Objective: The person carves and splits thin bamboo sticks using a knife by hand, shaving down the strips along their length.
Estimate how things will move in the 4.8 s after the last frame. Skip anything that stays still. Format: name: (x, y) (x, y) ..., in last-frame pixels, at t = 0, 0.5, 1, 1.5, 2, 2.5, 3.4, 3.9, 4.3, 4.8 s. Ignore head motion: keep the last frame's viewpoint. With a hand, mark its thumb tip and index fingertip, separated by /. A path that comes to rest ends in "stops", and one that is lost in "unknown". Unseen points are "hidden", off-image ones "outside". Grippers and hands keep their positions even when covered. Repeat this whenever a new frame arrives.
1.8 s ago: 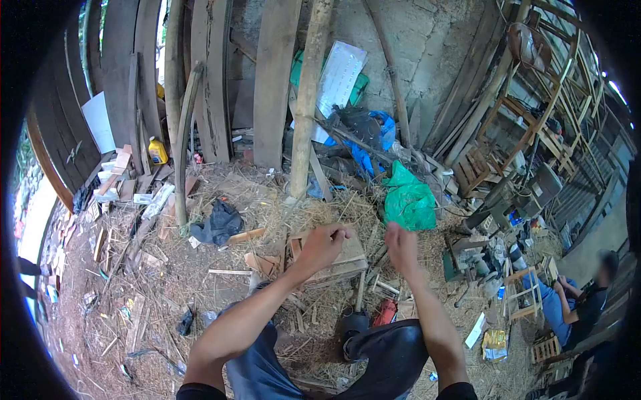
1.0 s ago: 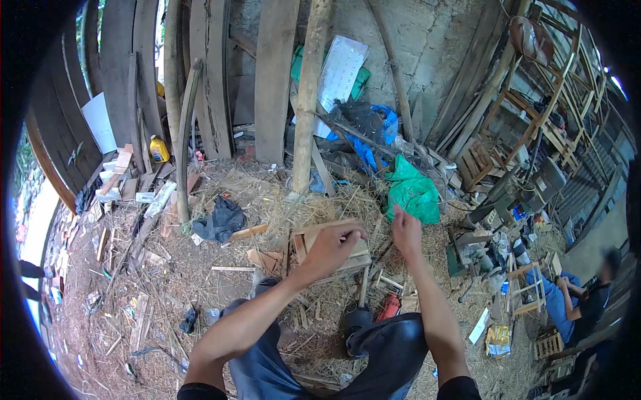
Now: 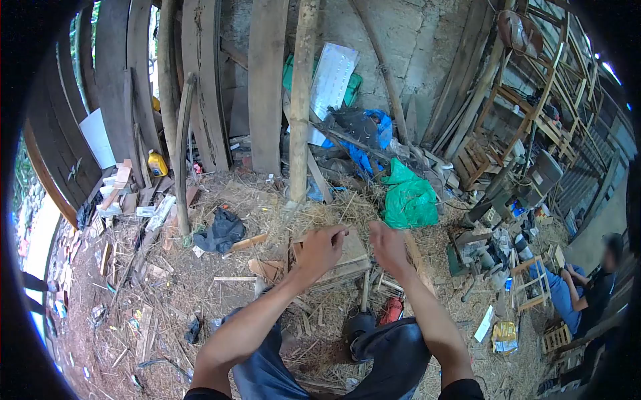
thin bamboo stick: (344, 215) (344, 215) (341, 214) (344, 212) (344, 213) (347, 215) (352, 216) (350, 216) (354, 214) (328, 233)
right hand: (379, 222)/(374, 226) (398, 216)/(399, 221) (396, 219)/(395, 221) (401, 220)/(400, 226) (396, 218)/(393, 222) (381, 218)/(381, 220) (367, 226)/(365, 228) (383, 219)/(383, 226) (375, 218)/(377, 225) (363, 231)/(363, 226)

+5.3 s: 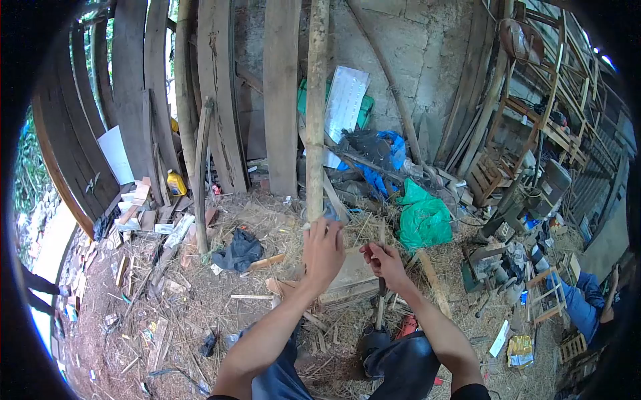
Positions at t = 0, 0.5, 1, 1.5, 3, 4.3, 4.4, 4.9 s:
small knife with dark handle: (382, 256) (378, 260) (398, 240) (368, 252) (406, 224) (365, 241) (366, 240) (366, 246)
thin bamboo stick: (351, 250) (359, 194) (399, 216) (383, 217) (396, 239) (388, 208) (389, 209) (390, 216)
left hand: (339, 235)/(341, 226) (351, 238)/(352, 236) (366, 260)/(367, 255) (363, 255)/(367, 252) (368, 268)/(368, 272) (361, 255)/(365, 252) (362, 253)/(369, 249) (363, 257)/(372, 235)
right hand: (372, 246)/(363, 253) (365, 244)/(358, 251) (385, 235)/(376, 240) (374, 253)/(377, 253) (413, 231)/(416, 236) (381, 253)/(374, 241) (385, 251)/(377, 242) (381, 258)/(374, 246)

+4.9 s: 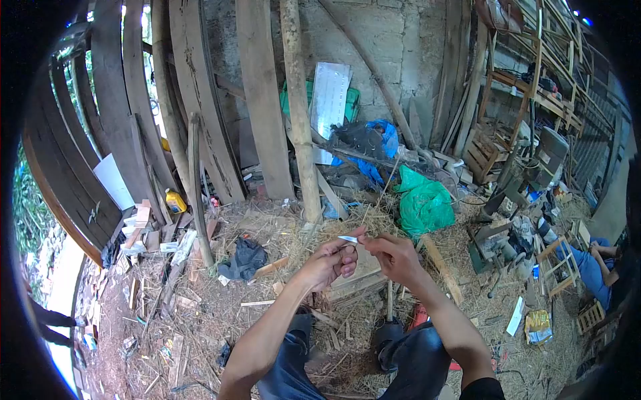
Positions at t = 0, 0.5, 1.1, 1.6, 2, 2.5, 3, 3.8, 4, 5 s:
small knife with dark handle: (355, 241) (386, 237) (413, 222) (382, 245) (386, 235) (383, 245) (375, 245) (437, 229) (414, 230) (355, 341)
thin bamboo stick: (377, 208) (377, 215) (382, 234) (366, 240) (370, 237) (367, 240) (371, 239) (363, 241) (320, 236) (348, 343)
left hand: (352, 253)/(361, 229) (353, 261)/(365, 236) (358, 268)/(373, 244) (354, 247)/(357, 249) (357, 251)/(358, 251) (356, 250)/(356, 247) (358, 247)/(356, 245) (316, 255)/(316, 251) (299, 270)/(300, 274) (352, 346)/(354, 343)
right hand: (373, 251)/(362, 240) (391, 233)/(388, 222) (406, 216)/(403, 206) (379, 234)/(372, 235) (384, 229)/(377, 230) (379, 234)/(376, 238) (372, 238)/(371, 240) (428, 206)/(426, 212) (410, 216)/(407, 220) (361, 345)/(355, 337)

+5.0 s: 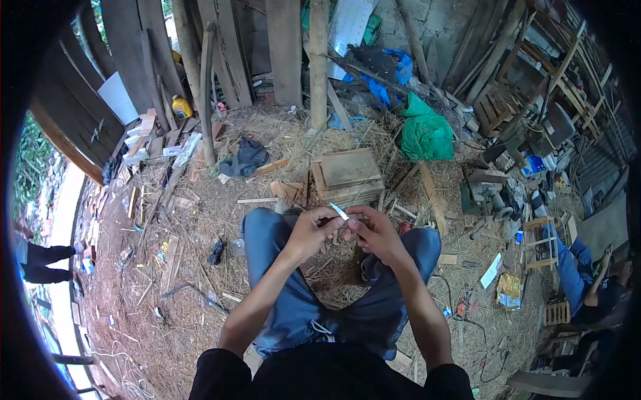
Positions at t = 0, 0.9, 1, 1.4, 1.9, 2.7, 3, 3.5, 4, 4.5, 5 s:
small knife with dark handle: (346, 217) (350, 142) (356, 144) (373, 142) (392, 136) (392, 135) (368, 145) (373, 143) (367, 144) (378, 141) (412, 141)
thin bamboo stick: (339, 219) (365, 115) (362, 129) (362, 136) (369, 138) (369, 123) (371, 133) (382, 128) (372, 135) (380, 131) (373, 136)
left hand: (342, 222)/(344, 221) (335, 155)/(336, 155) (338, 154)/(339, 154) (344, 152)/(344, 149) (330, 163)/(334, 158) (341, 139)/(343, 135) (349, 142)/(349, 141) (345, 144)/(346, 142) (348, 143)/(349, 141) (349, 147)/(348, 145) (327, 145)/(327, 142)
right hand: (351, 221)/(346, 214) (351, 136)/(350, 137) (356, 139)/(353, 141) (373, 132)/(370, 135) (391, 125)/(389, 132) (393, 126)/(388, 123) (366, 134)/(361, 133) (369, 132)/(365, 137) (365, 133)/(363, 139) (376, 130)/(375, 139) (413, 128)/(409, 134)

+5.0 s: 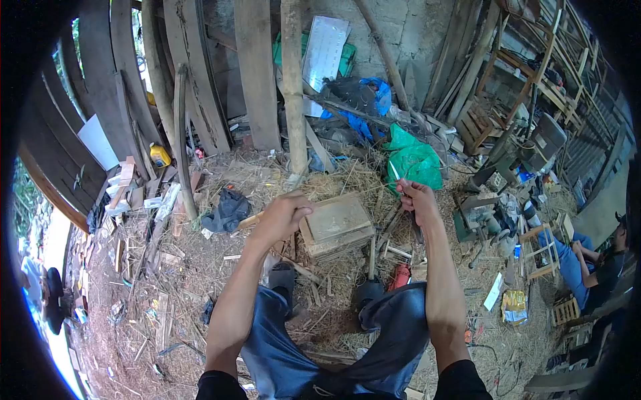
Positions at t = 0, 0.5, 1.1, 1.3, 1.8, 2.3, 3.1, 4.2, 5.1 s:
small knife with dark handle: (404, 192) (398, 198) (348, 206) (347, 203) (347, 203) (365, 197) (383, 201) (385, 196) (388, 215)
thin bamboo stick: (361, 194) (344, 197) (338, 199) (336, 198) (342, 197) (370, 183) (334, 192) (338, 203) (384, 209)
left hand: (309, 212)/(310, 208) (305, 204)/(305, 201) (327, 207)/(328, 201) (327, 205)/(329, 201) (329, 204)/(332, 201) (330, 209)/(333, 206) (303, 203)/(302, 202) (293, 227)/(293, 224) (329, 258)/(327, 256)
right hand: (404, 178)/(399, 184) (398, 183)/(392, 175) (348, 199)/(342, 194) (345, 197)/(339, 195) (347, 195)/(343, 198) (363, 188)/(362, 197) (384, 201)/(388, 212) (380, 185)/(375, 193) (389, 208)/(384, 215)

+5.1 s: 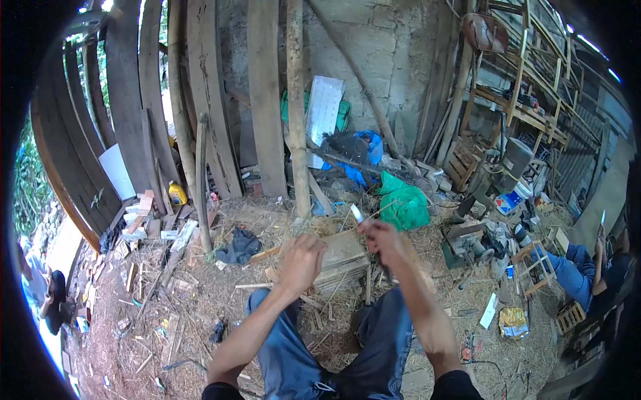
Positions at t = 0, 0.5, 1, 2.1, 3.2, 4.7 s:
small knife with dark handle: (366, 228) (380, 216) (372, 214) (373, 213) (396, 211) (374, 223)
thin bamboo stick: (361, 221) (350, 225) (348, 224) (340, 230) stops
left hand: (325, 252)/(323, 251) (314, 247)/(312, 245) (320, 247)/(320, 245) (306, 252)/(305, 250) (300, 256)/(301, 258) (307, 246)/(308, 247)
right hand: (366, 223)/(363, 228) (379, 208)/(375, 214) (372, 209)/(370, 218) (373, 208)/(368, 213) (390, 198)/(386, 201) (371, 214)/(366, 212)

